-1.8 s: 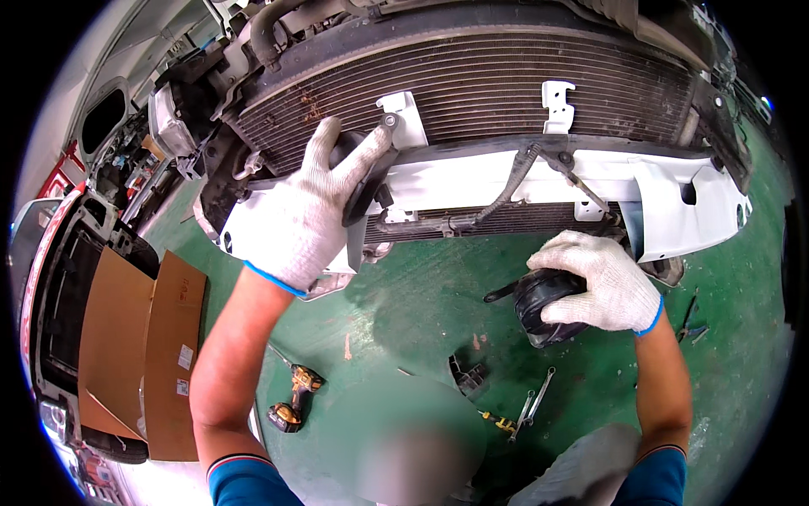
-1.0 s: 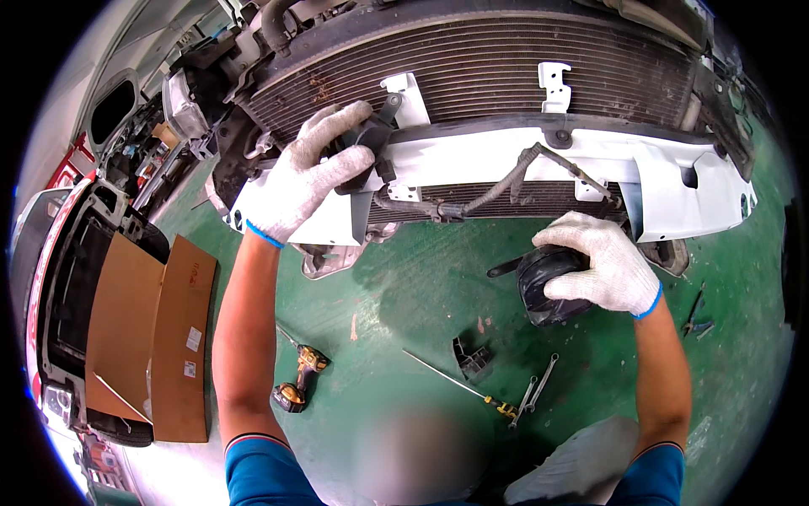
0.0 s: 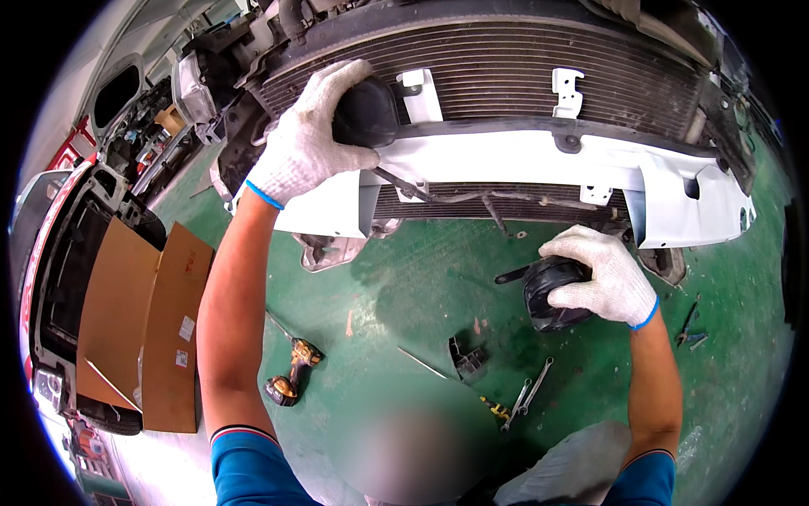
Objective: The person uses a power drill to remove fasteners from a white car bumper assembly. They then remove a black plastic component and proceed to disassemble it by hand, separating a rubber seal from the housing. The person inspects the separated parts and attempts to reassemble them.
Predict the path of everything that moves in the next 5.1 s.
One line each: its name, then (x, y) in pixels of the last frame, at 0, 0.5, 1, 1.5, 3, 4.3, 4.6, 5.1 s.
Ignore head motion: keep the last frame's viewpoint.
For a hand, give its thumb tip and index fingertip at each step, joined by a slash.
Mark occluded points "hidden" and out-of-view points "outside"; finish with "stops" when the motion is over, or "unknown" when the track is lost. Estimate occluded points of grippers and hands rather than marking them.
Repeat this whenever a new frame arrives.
black car horn with mounting tab: (367, 113) (373, 119) (376, 120) (377, 118) (345, 129) (357, 104) (362, 103) (365, 107)
left hand: (362, 152)/(366, 65) (383, 164)/(370, 74) (388, 162)/(370, 75) (382, 152)/(367, 69) (354, 168)/(335, 76) (377, 150)/(352, 56) (375, 149)/(349, 48) (392, 149)/(361, 51)

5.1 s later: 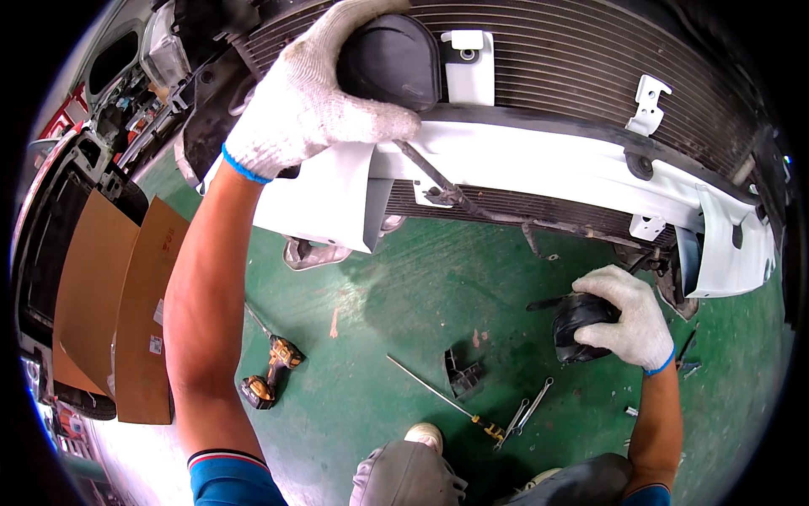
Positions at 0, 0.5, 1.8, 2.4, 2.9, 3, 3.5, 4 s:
black car horn with mounting tab: (391, 65) (399, 73) (385, 77) (396, 81) stops
left hand: (427, 132)/outside (403, 135)/outside (406, 142)/(391, 10) (409, 137)/(395, 10) (416, 134)/(412, 10) (413, 134)/(409, 11) (431, 165)/(398, 5) (425, 156)/outside

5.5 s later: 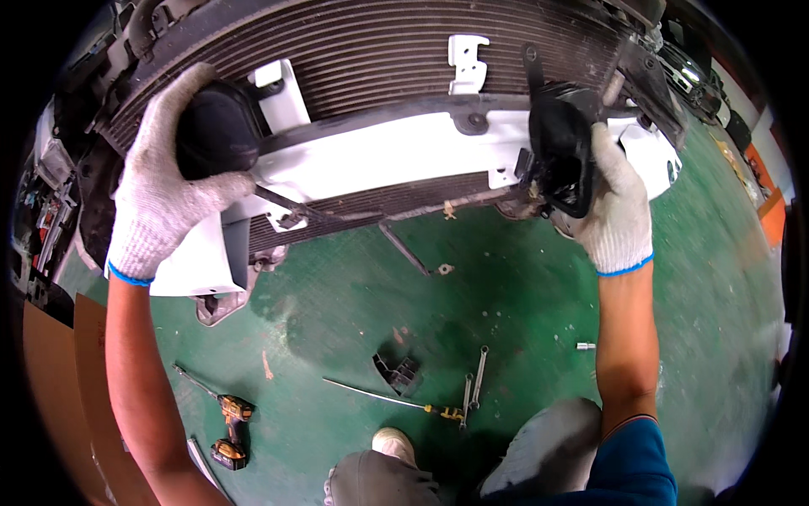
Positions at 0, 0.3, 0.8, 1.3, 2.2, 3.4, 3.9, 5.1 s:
black car horn with mounting tab: (220, 128) (216, 131) (216, 130) (220, 129) (217, 131) (216, 134) (198, 145) (142, 131)
black car horn with mounting tab: (562, 145) (615, 240) (561, 206) (558, 85) (551, 83) (547, 101) (481, 301) (467, 270)
left hand: (228, 178)/(207, 66) (234, 179)/(202, 65) (237, 185)/(201, 70) (239, 178)/(205, 66) (237, 183)/(200, 70) (222, 176)/(196, 74) (228, 184)/(179, 84) (164, 190)/(128, 80)
right hand: (599, 126)/(562, 107) (626, 199)/(595, 183) (578, 219)/(579, 137) (570, 70)/(556, 47) (558, 72)/(547, 46) (568, 87)/(546, 44) (480, 316)/(486, 250) (473, 313)/(469, 308)

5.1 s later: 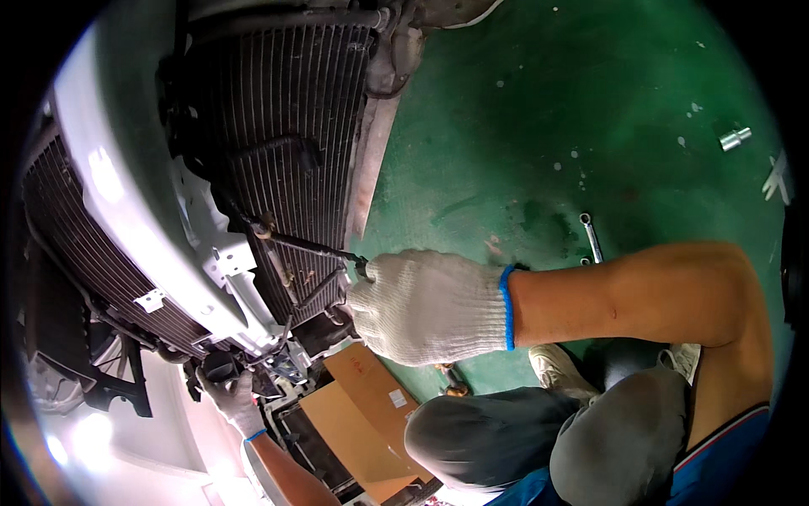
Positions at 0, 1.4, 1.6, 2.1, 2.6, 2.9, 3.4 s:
black car horn with mounting tab: (220, 368) (214, 384) (216, 379) (217, 376) (220, 376) (224, 367) (227, 363)
black car horn with mounting tab: (359, 288) hidden hidden hidden hidden hidden (344, 322)
right hand: (398, 329)/(400, 316) (388, 342)/(388, 328) (386, 337)/(388, 325) (384, 339)/(386, 325) (392, 338)/(387, 326) (379, 334)/(375, 322) (370, 342)/(352, 323)

